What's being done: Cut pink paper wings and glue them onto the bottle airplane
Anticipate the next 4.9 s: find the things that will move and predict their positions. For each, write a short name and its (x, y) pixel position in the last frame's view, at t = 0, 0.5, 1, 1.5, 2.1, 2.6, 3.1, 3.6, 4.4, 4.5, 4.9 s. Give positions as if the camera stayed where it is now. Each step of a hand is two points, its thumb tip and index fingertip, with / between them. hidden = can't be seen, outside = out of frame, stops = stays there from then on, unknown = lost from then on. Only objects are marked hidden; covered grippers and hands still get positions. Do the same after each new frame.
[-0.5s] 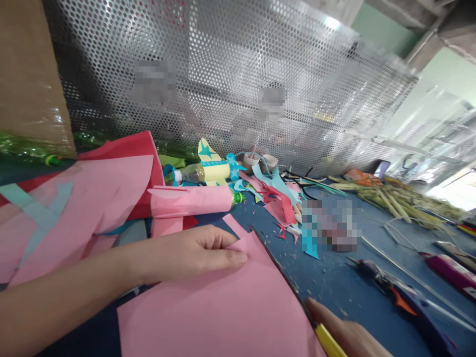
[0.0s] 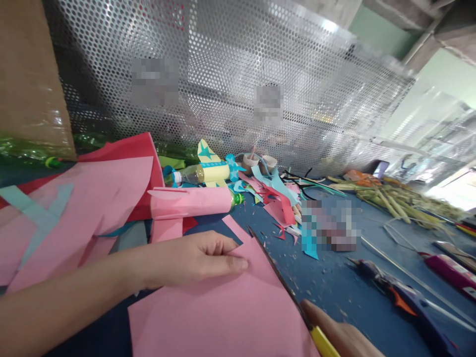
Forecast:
pink paper sheet: (225, 311) (231, 308) (249, 297) (247, 321) (248, 314) (249, 315) (262, 318) (268, 316) (264, 316) (264, 317) (262, 319)
left hand: (257, 263)/(219, 268) (253, 255)/(229, 268) (244, 250)/(242, 240) (224, 253)/(234, 270) (221, 255)/(227, 274) (225, 260)/(230, 276) (254, 290)/(253, 272) (256, 296)/(252, 266) (249, 280)/(249, 271) (250, 280)/(249, 270) (245, 281)/(246, 273)

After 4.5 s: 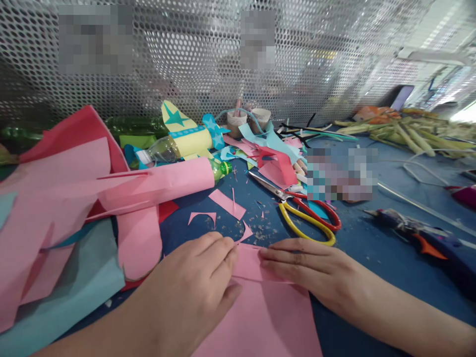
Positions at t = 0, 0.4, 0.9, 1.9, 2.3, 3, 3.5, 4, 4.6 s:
pink paper sheet: (260, 309) (258, 311) (256, 310) (255, 310) (249, 305) (257, 310) (242, 318) (252, 318) (252, 302)
left hand: (239, 271)/(240, 254) (234, 271)/(238, 256) (228, 274)/(239, 261) (216, 285)/(194, 289) (214, 273)/(200, 239) (227, 267)/(238, 227) (233, 248)/(225, 273) (227, 244)/(229, 266) (223, 224)/(220, 235)
right hand: (293, 282)/(262, 272) (297, 285)/(262, 274) (283, 276)/(244, 254) (329, 295)/(301, 276) (328, 288)/(301, 270) (264, 256)/(265, 265) (243, 250)/(245, 262) (248, 252)/(254, 264) (252, 234)/(270, 254)

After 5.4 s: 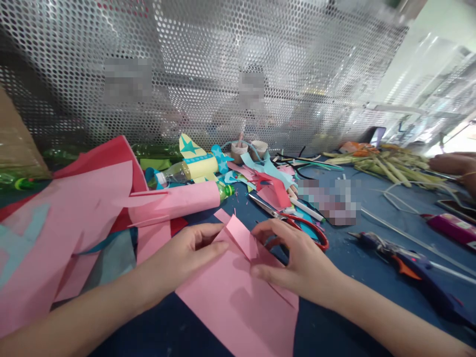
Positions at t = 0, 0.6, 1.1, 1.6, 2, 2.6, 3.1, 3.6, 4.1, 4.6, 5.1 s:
pink paper sheet: (239, 290) (245, 278) (240, 294) (234, 316) (235, 327) (233, 268) (228, 249) (241, 196) (246, 199) (251, 232) (245, 260)
left hand: (237, 244)/(241, 251) (229, 235)/(230, 219) (230, 239)/(235, 227) (239, 251)/(245, 258) (237, 259)/(243, 273) (205, 213)/(207, 217) (200, 208)/(201, 212) (231, 205)/(246, 219) (231, 214)/(227, 202) (227, 208)/(224, 209) (234, 221)/(235, 236)
right hand: (248, 262)/(252, 240) (264, 229)/(256, 231) (256, 259)/(247, 244) (248, 266)/(257, 283) (245, 270)/(251, 282) (274, 239)/(282, 251) (265, 229)/(267, 241) (278, 206)/(277, 211) (279, 216)/(281, 228) (283, 222)/(272, 219) (275, 223)/(270, 234)

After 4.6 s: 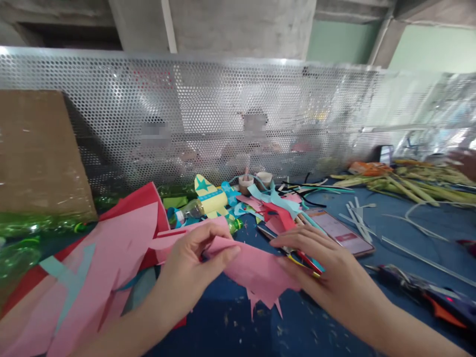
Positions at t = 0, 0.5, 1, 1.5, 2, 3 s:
pink paper sheet: (254, 268) (247, 292) (250, 273) (265, 287) outside (272, 282)
left hand: (235, 247)/(232, 247) (238, 258)/(240, 272) (222, 237)/(229, 231) (226, 233)/(232, 239) (276, 330)/outside (247, 256)/(248, 258)
right hand: (280, 258)/(271, 256) (269, 261)/(264, 270) (311, 245)/(306, 252) (333, 240)/(291, 229) outside/(240, 337) (302, 230)/(289, 237)

